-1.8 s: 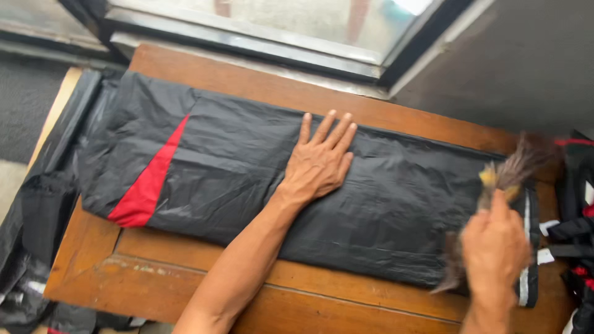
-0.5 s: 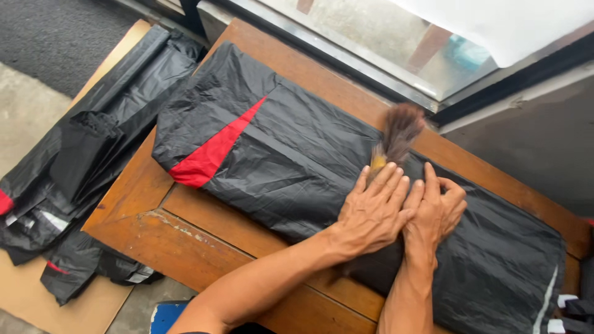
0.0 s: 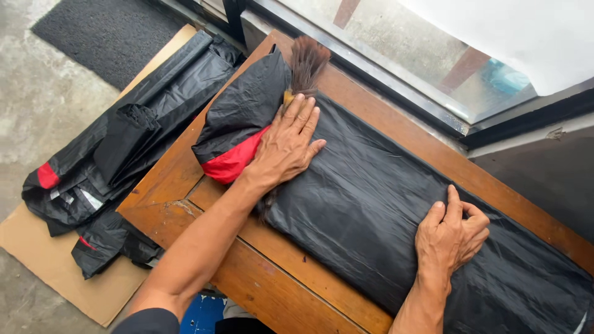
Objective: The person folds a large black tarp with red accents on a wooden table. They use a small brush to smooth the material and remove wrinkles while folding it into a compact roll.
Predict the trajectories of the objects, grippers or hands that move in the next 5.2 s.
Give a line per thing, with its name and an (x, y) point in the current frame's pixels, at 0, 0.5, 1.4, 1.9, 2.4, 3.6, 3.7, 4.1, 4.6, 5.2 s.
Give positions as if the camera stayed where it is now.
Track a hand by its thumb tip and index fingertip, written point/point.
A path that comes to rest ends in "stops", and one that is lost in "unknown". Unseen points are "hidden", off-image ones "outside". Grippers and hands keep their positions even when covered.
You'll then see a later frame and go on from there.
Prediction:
black tarp with red accent: (367, 190) (367, 190) (367, 190) (367, 190) (389, 216) (378, 209) stops
brown feather brush: (290, 116) (353, 169) (372, 213) (322, 166) (353, 197) (289, 147) (291, 139) (432, 233) (409, 205) (538, 315)
left hand: (324, 142)/(317, 108) (370, 220)/(376, 173) (382, 277)/(398, 226) (346, 214)/(349, 163) (282, 115)/(284, 98) (311, 136)/(314, 100) (308, 132)/(312, 94) (312, 153)/(315, 115) (423, 219)/(433, 177) (447, 259)/(460, 224)
right hand: (441, 207)/(450, 190) (440, 208)/(451, 190) (441, 218)/(446, 190) (436, 204)/(448, 189) (343, 220)/(389, 198) (271, 181)/(288, 172) (270, 180)/(287, 172) (411, 260)/(431, 233) (377, 237)/(399, 217) outside/(530, 318)

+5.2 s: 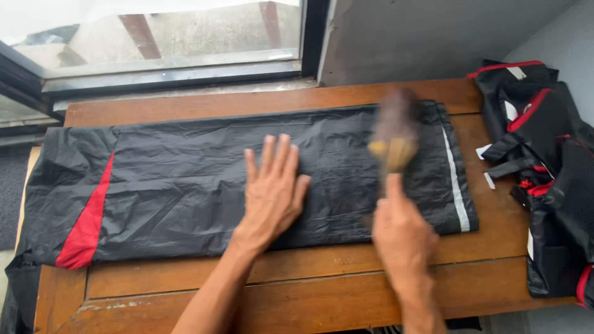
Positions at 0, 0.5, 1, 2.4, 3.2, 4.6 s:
black tarp with red accent: (255, 181) (255, 181) (255, 181) (248, 186) (227, 194) (213, 190)
brown feather brush: (392, 167) (459, 191) (500, 196) stops
left hand: (307, 179)/(296, 146) (336, 187)/(326, 152) (327, 200)/(320, 167) (291, 190)/(285, 155) (282, 179)/(266, 144) (301, 182)/(285, 143)
right hand: (383, 203)/(393, 174) (462, 226)/(464, 203) (347, 233)/(374, 191) (293, 222)/(308, 182) (329, 215)/(363, 179) (295, 182)/(305, 149)

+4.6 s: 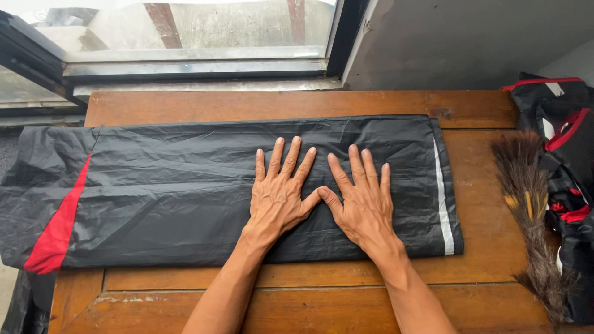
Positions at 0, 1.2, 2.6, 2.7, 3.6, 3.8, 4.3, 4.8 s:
black tarp with red accent: (237, 192) (243, 193) (223, 179) (222, 181) (277, 234) (263, 237) (243, 232) (254, 224)
left hand: (326, 191)/(312, 149) (260, 154)/(248, 114) (220, 186)/(232, 191) (213, 234)/(230, 244) outside/(161, 309) outside/(144, 300) (130, 290)/(74, 289) (213, 244)/(184, 182)
right hand: (320, 191)/(332, 157) (422, 180)/(458, 151) (323, 231)/(322, 211) (370, 210)/(385, 193) outside/(349, 310) (340, 308)/(350, 256) (339, 270)/(344, 223) (423, 187)/(460, 174)

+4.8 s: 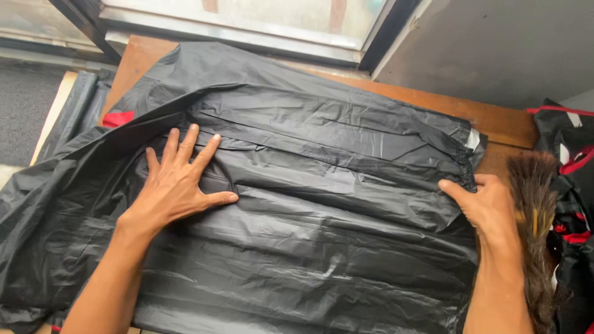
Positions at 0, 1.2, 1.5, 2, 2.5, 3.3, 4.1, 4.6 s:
black tarp with red accent: (269, 195) (268, 179) stops
brown feather brush: (536, 241) (540, 227) (534, 236) (409, 224) (479, 238) (382, 205) (350, 180) (370, 264)
left hand: (235, 201)/(217, 136) (361, 196)/(364, 145) (362, 196)/(363, 147) (364, 210)/(366, 154) (364, 209)/(365, 154) (342, 179)/(344, 138) (330, 180)/(338, 143) (342, 180)/(341, 142)
right hand: (442, 183)/(477, 178) (525, 265)/(547, 256) (522, 268)/(544, 268) (392, 263)/(403, 258) (458, 274)/(474, 253) (398, 276)/(418, 254) (394, 242)/(395, 217) outside/(399, 316)

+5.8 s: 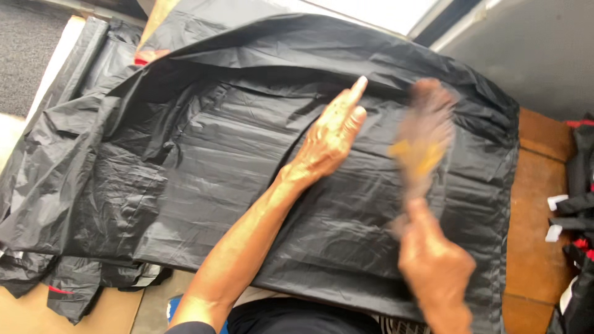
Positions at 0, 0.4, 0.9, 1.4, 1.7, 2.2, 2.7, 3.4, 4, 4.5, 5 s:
brown feather brush: (420, 162) (355, 171) (221, 248) (191, 227) (292, 165) (425, 218) (378, 252) (486, 261) (504, 178) (238, 165) (163, 278)
left hand: (359, 116)/(362, 85) (366, 113)/(368, 79) (367, 124)/(344, 125) (364, 127)/(341, 129) (332, 102)/(332, 92) (308, 106)/(301, 84) (364, 186)/(398, 156) (388, 190)/(396, 155) (382, 183)/(388, 147) (377, 185)/(379, 149) (374, 185)/(374, 148)
right hand: (417, 224)/(420, 201) (367, 229)/(360, 206) (304, 291)/(280, 280) (273, 276)/(282, 284) (307, 232)/(312, 198) (428, 294)/(440, 263) (399, 328)/(405, 309) (483, 330)/(491, 310) (503, 239)/(509, 221) (287, 234)/(276, 206) (252, 285)/(235, 273)

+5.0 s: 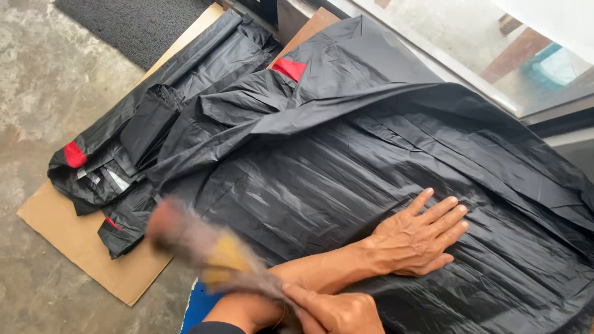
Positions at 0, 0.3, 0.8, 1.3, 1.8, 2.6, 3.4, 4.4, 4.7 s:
brown feather brush: (227, 262) (323, 235) (511, 298) outside outside outside (562, 277) (289, 241) (263, 291)
left hand: (450, 259)/(464, 223) (454, 260)/(470, 224) (461, 261)/(483, 229) (467, 264)/(490, 234) (468, 265)/(490, 236) (469, 267)/(490, 235) (450, 265)/(471, 231) (445, 251)/(461, 222) (449, 257)/(462, 221)
right hand: (300, 304)/(289, 286) (379, 304)/(375, 280) outside outside outside outside outside (375, 285)/(355, 266) (356, 325)/(345, 303)

